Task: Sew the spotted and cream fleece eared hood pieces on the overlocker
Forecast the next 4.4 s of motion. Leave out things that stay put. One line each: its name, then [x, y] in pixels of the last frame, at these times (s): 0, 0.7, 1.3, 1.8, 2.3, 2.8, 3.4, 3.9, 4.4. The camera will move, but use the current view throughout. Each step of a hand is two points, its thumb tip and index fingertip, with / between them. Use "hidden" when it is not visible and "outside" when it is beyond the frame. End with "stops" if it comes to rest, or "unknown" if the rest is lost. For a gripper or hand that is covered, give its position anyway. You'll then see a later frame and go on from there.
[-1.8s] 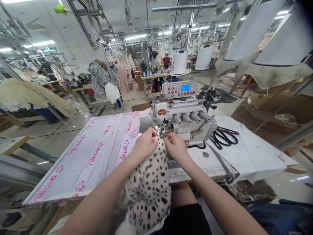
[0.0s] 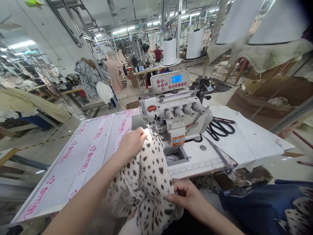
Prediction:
spotted and cream fleece hood pieces: [146, 181] [141, 176] [141, 176] [134, 171] [137, 172] [129, 189] [134, 184] [133, 195] [133, 196]
left hand: [145, 135]/[141, 139] [141, 120]/[141, 119] [131, 155]/[130, 143] [123, 195]/[118, 188] [125, 198]/[124, 184] outside outside outside outside
right hand: [167, 198]/[177, 202] [161, 172]/[174, 176] [158, 189]/[155, 182] [150, 201]/[147, 199] [154, 210]/[158, 181] outside/[135, 227] outside outside outside

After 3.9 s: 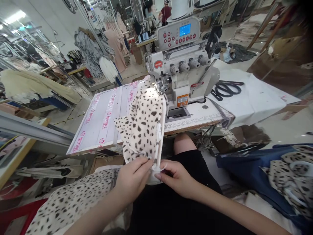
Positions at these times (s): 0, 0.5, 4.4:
spotted and cream fleece hood pieces: [144, 127] [144, 127] [151, 105]
left hand: [147, 168]/[153, 162] [153, 174]/[158, 165] [159, 107]/[162, 105]
right hand: [156, 176]/[157, 178] [157, 178]/[153, 179] [172, 125]/[166, 127]

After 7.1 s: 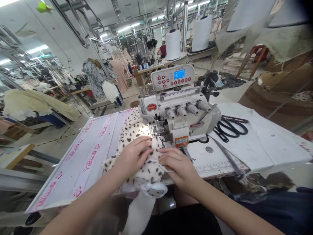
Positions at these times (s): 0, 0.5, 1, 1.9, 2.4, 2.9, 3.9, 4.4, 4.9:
spotted and cream fleece hood pieces: [142, 153] [142, 158] [141, 151] [137, 154] [139, 156] [143, 156] [144, 165] [141, 163] [141, 154]
left hand: [151, 150]/[153, 146] [149, 140]/[150, 142] [138, 137]/[139, 133] [120, 164]/[116, 160] [126, 174]/[129, 160] [156, 167]/[162, 165] [154, 146]/[157, 145] [154, 153]/[159, 144] [153, 188]/[153, 174]
right hand: [169, 165]/[160, 168] [167, 156]/[159, 159] [167, 156]/[163, 147] [147, 183]/[147, 178] [147, 190]/[142, 181] [161, 171]/[162, 165] [153, 175]/[162, 179] [160, 178]/[167, 185] [165, 167]/[164, 173]

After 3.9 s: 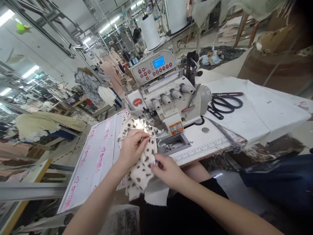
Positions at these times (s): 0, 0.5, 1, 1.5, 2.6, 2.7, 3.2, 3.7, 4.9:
spotted and cream fleece hood pieces: [141, 157] [138, 156] [138, 148] [137, 148] [138, 149] [136, 146] [138, 151] [139, 146] [135, 143]
left hand: [147, 139]/[150, 137] [148, 145]/[152, 136] [153, 176]/[150, 163] [150, 182]/[156, 176] [156, 163]/[151, 140] [160, 171]/[152, 145] [145, 149]/[148, 138] [146, 152]/[153, 141] [155, 162]/[157, 162]
right hand: [152, 164]/[160, 166] [158, 166]/[164, 170] [160, 155]/[161, 160] [162, 153]/[160, 163] [156, 152]/[159, 156] [156, 155]/[158, 159] [157, 150]/[158, 147] [161, 157]/[164, 162] [153, 148]/[158, 155]

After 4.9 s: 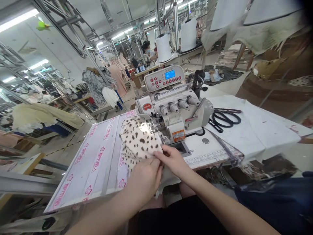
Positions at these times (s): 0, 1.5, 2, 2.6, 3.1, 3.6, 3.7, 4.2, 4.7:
spotted and cream fleece hood pieces: [140, 144] [145, 153] [146, 153] [144, 150] [141, 163] [145, 167] [145, 169] [146, 158] [144, 153]
left hand: [159, 164]/[160, 166] [149, 141]/[152, 141] [148, 133]/[148, 136] [146, 186]/[146, 177] outside/[160, 232] [136, 166]/[138, 158] [143, 153]/[146, 145] [147, 136]/[150, 135] [127, 148]/[126, 144]
right hand: [158, 151]/[161, 158] [159, 165]/[166, 169] [159, 153]/[164, 157] [161, 185]/[159, 183] [167, 177]/[160, 184] [162, 203]/[161, 205] [162, 204]/[161, 207] [163, 187]/[165, 195] [159, 186]/[157, 180]

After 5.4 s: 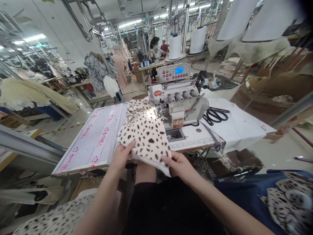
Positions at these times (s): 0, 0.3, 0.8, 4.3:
spotted and cream fleece hood pieces: [145, 134] [143, 130] [140, 130] [146, 123]
left hand: [134, 142]/[133, 142] [152, 168]/[154, 153] [151, 154]/[156, 155] [143, 147]/[145, 148]
right hand: [164, 158]/[163, 161] [162, 165]/[157, 168] [162, 162]/[157, 162] [166, 138]/[160, 144]

